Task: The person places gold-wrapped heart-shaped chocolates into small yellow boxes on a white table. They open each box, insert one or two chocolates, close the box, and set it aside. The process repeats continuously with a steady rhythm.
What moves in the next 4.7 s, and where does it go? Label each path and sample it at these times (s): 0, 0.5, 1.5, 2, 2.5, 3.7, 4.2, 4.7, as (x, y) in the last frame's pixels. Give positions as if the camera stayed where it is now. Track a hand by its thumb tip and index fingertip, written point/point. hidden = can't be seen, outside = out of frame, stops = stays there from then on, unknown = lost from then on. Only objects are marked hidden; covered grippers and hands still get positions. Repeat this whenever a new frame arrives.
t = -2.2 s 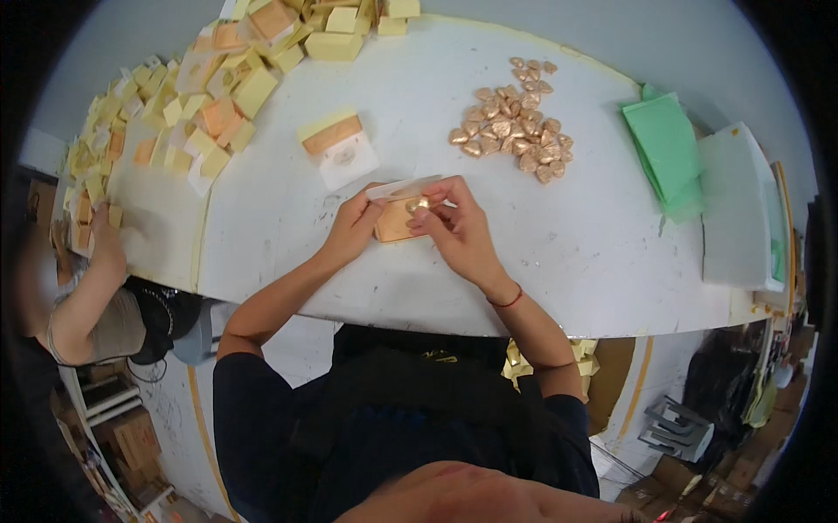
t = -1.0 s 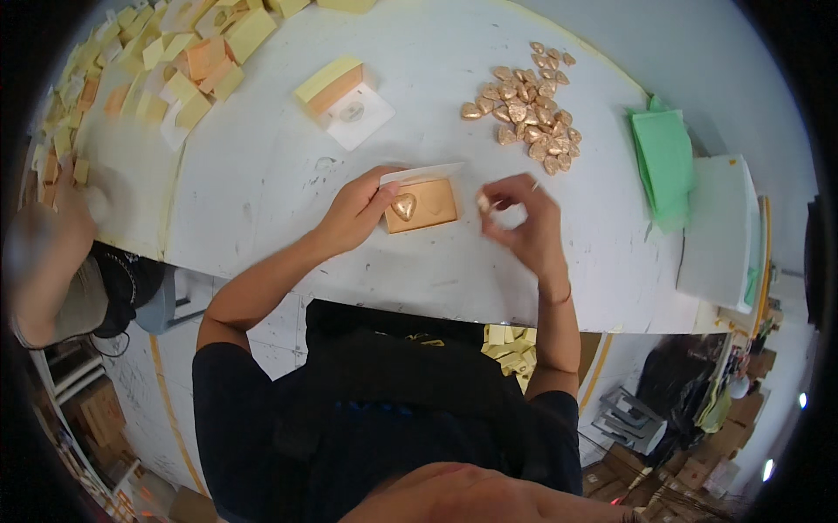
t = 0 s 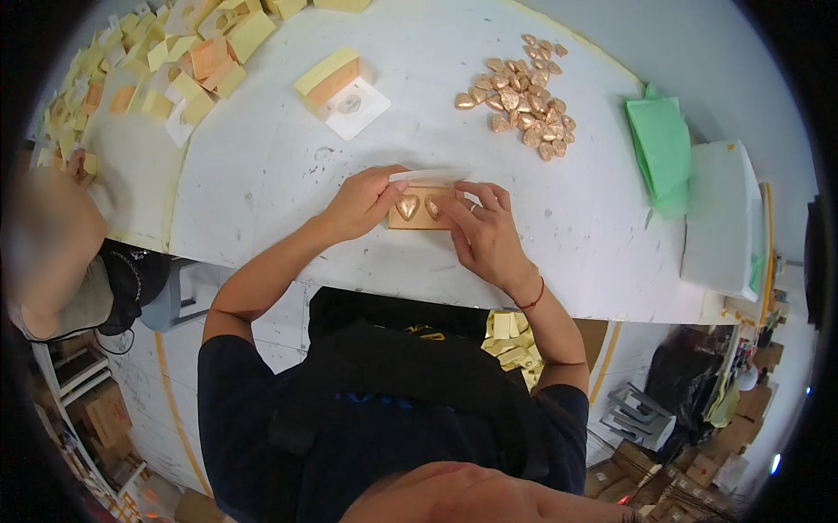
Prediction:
small yellow box: (422, 205) (425, 207) (425, 224) (426, 235) hidden hidden hidden hidden
small yellow box: (339, 90) (339, 90) (339, 90) (339, 90) (336, 92) (404, 179) (419, 180) (422, 176)
left hand: (400, 185)/(406, 178) (383, 202)/(397, 188) (400, 247)/(408, 241) (397, 237)/(404, 232) (342, 80)/(359, 73) (391, 210)/(380, 146) (395, 210)/(389, 147) (395, 206)/(390, 143)
right hand: (455, 227)/(437, 203) (466, 208)/(463, 176) (442, 251)/(436, 233) (430, 251)/(419, 220) (494, 237)/(491, 209) (417, 189)/(399, 175) (412, 218)/(410, 182) (465, 114)/(456, 95)

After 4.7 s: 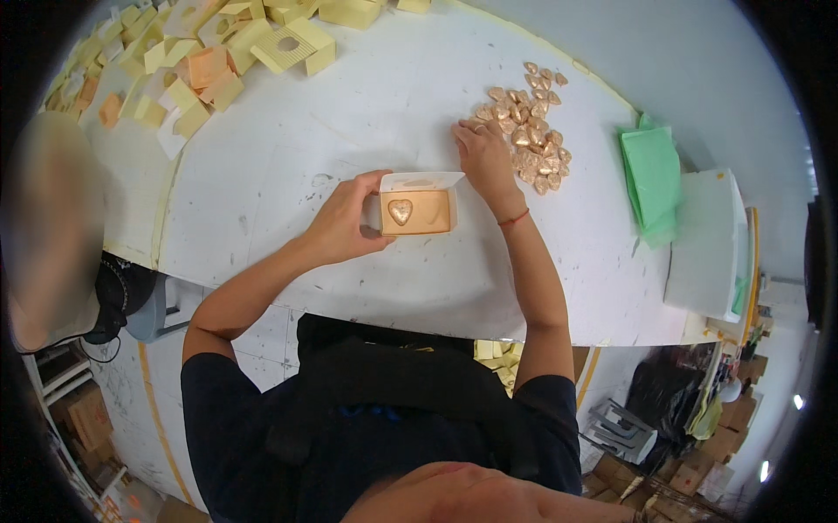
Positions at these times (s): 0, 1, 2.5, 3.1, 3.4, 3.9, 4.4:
small yellow box: (418, 207) (411, 205) (410, 232) (415, 230) (407, 232) hidden hidden
small yellow box: hidden hidden hidden hidden hidden (310, 57) (396, 192)
gold heart chocolate: (466, 126) (426, 207) hidden hidden hidden hidden hidden
left hand: (389, 236)/(387, 173) (389, 237)/(386, 173) (376, 232)/(403, 223) (379, 250)/(375, 252) (389, 229)/(387, 221) (283, 55)/(292, 42) (376, 211)/(380, 115)
right hand: (461, 142)/(454, 123) (430, 221)/(437, 202) (423, 249)/(413, 221) (440, 261)/(431, 245) (411, 253)/(397, 216) (511, 202)/(518, 177) (498, 201)/(494, 188)

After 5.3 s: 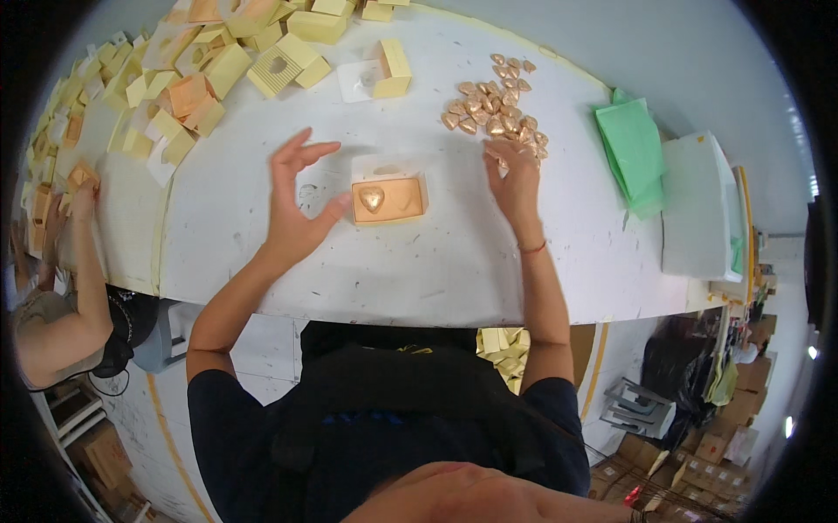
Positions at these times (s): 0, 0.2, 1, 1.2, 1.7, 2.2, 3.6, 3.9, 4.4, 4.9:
small yellow box: (388, 196) (388, 196) (388, 196) (387, 201) (400, 197) (407, 203) (398, 214) (397, 217) (430, 250) hidden
small yellow box: (380, 72) (380, 72) (380, 72) (380, 72) (380, 72) (380, 72) (380, 72) (380, 72) (380, 72) (462, 172)
gold heart chocolate: (372, 199) (372, 199) (372, 199) (375, 203) (386, 202) (394, 207) hidden hidden hidden hidden
gold heart chocolate: hidden hidden (407, 190) (402, 194) (412, 196) (420, 202) hidden hidden hidden hidden
left hand: (345, 199)/(307, 131) (466, 309)/(584, 165) (366, 175)/(373, 115) (353, 183)/(352, 146) (369, 191)/(379, 171) (390, 198)/(398, 189) (378, 234)/(386, 218) (373, 244)/(385, 226) (393, 202)/(397, 192) (394, 182)/(417, 178)
right hand: (493, 159)/(486, 142) (508, 158)/(503, 147) (412, 198)/(411, 187) (411, 194)/(403, 188) (426, 203)/(415, 196) (439, 189)/(422, 167) (410, 238)/(398, 212) (412, 249)/(398, 216) (429, 276)/(427, 238) (501, 177)/(505, 164)

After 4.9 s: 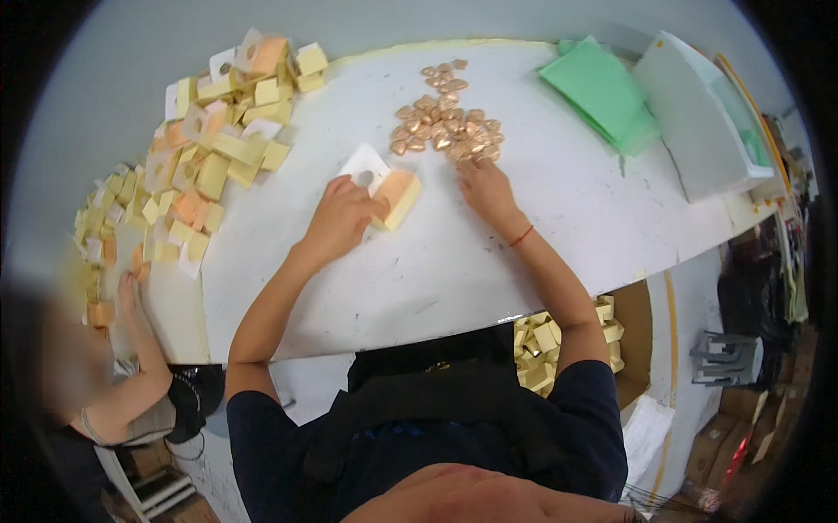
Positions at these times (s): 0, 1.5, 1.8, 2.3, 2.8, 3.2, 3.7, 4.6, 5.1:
small yellow box: (388, 194) (380, 228) (388, 239) (390, 238) (399, 252) (400, 254) (401, 252) (615, 286) hidden
small yellow box: hidden (256, 200) (256, 200) (256, 200) (256, 200) (256, 200) (256, 200) (271, 199) (364, 214)
gold heart chocolate: hidden (443, 168) (398, 237) (399, 236) hidden hidden hidden hidden hidden
gold heart chocolate: hidden hidden (462, 173) (462, 173) (462, 173) (462, 173) (462, 173) (467, 171) (364, 214)
left hand: (363, 223)/(381, 211) (375, 263)/(345, 212) (374, 271)/(356, 215) (377, 272)/(358, 214) (376, 255)/(386, 233) (378, 266)/(386, 244) (375, 276)/(374, 269) (255, 198)/(250, 194) (372, 243)/(337, 218)
right hand: (463, 176)/(461, 163) (445, 174)/(443, 169) (397, 244)/(397, 235) (428, 239)/(408, 224) (415, 260)/(394, 235) (411, 266)/(393, 241) (426, 270)/(414, 258) (477, 190)/(475, 177) (372, 218)/(366, 206)

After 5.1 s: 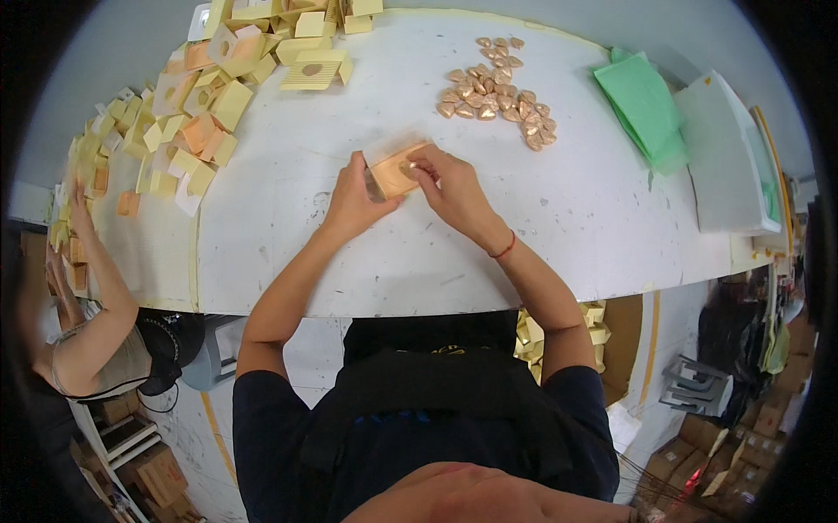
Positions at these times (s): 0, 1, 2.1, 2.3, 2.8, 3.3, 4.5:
small yellow box: (399, 169) (415, 177) (418, 197) (422, 204) (425, 211) stops
gold heart chocolate: (410, 169) (399, 183) (400, 205) hidden hidden hidden hidden
gold heart chocolate: hidden (481, 117) (426, 195) hidden hidden hidden hidden
left hand: (404, 201)/(370, 168) (405, 213)/(378, 177) (403, 196)/(420, 173) (408, 201)/(426, 184) (414, 208)/(424, 189) (408, 236)/(417, 200) (408, 234)/(406, 226)
right hand: (415, 174)/(411, 160) (478, 130)/(485, 117) (434, 191)/(432, 162) (434, 222)/(418, 193) (434, 220)/(418, 192) (445, 221)/(435, 201) (462, 236)/(446, 216)

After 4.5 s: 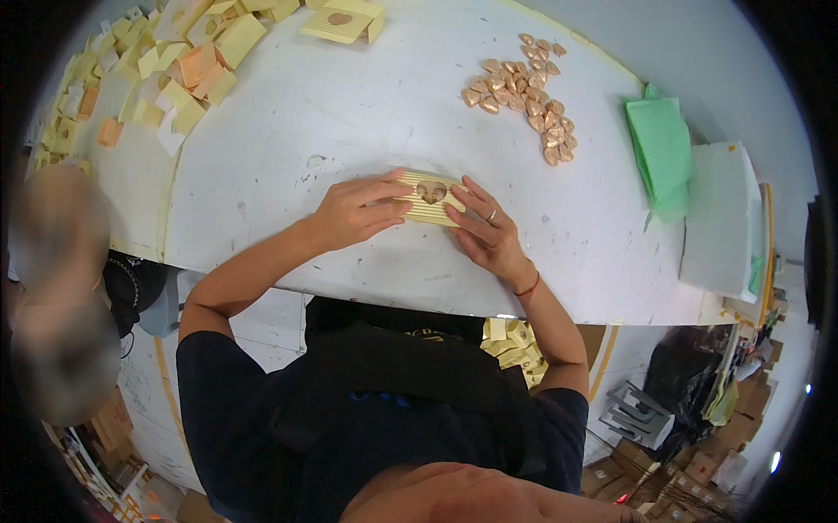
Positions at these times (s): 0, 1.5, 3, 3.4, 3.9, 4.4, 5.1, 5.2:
small yellow box: (428, 197) (428, 207) (417, 225) hidden hidden hidden hidden hidden
small yellow box: (343, 21) (343, 21) (343, 21) (328, 16) (446, 189) stops
gold heart chocolate: hidden hidden hidden hidden (490, 177) (438, 202) (432, 195) (435, 194)
left hand: (400, 219)/(400, 211) (416, 222)/(421, 208) (387, 216)/(395, 212) (310, 15)/(316, 1) (419, 201)/(408, 132) (434, 223)/(427, 157) (425, 223)/(423, 152) (425, 224)/(424, 153)
right hand: (455, 232)/(446, 211) (438, 224)/(446, 211) (405, 249)/(401, 194) (544, 253)/(548, 236) (502, 182)/(500, 159) (446, 198)/(448, 189) (534, 146)/(538, 131) (534, 153)/(537, 139)

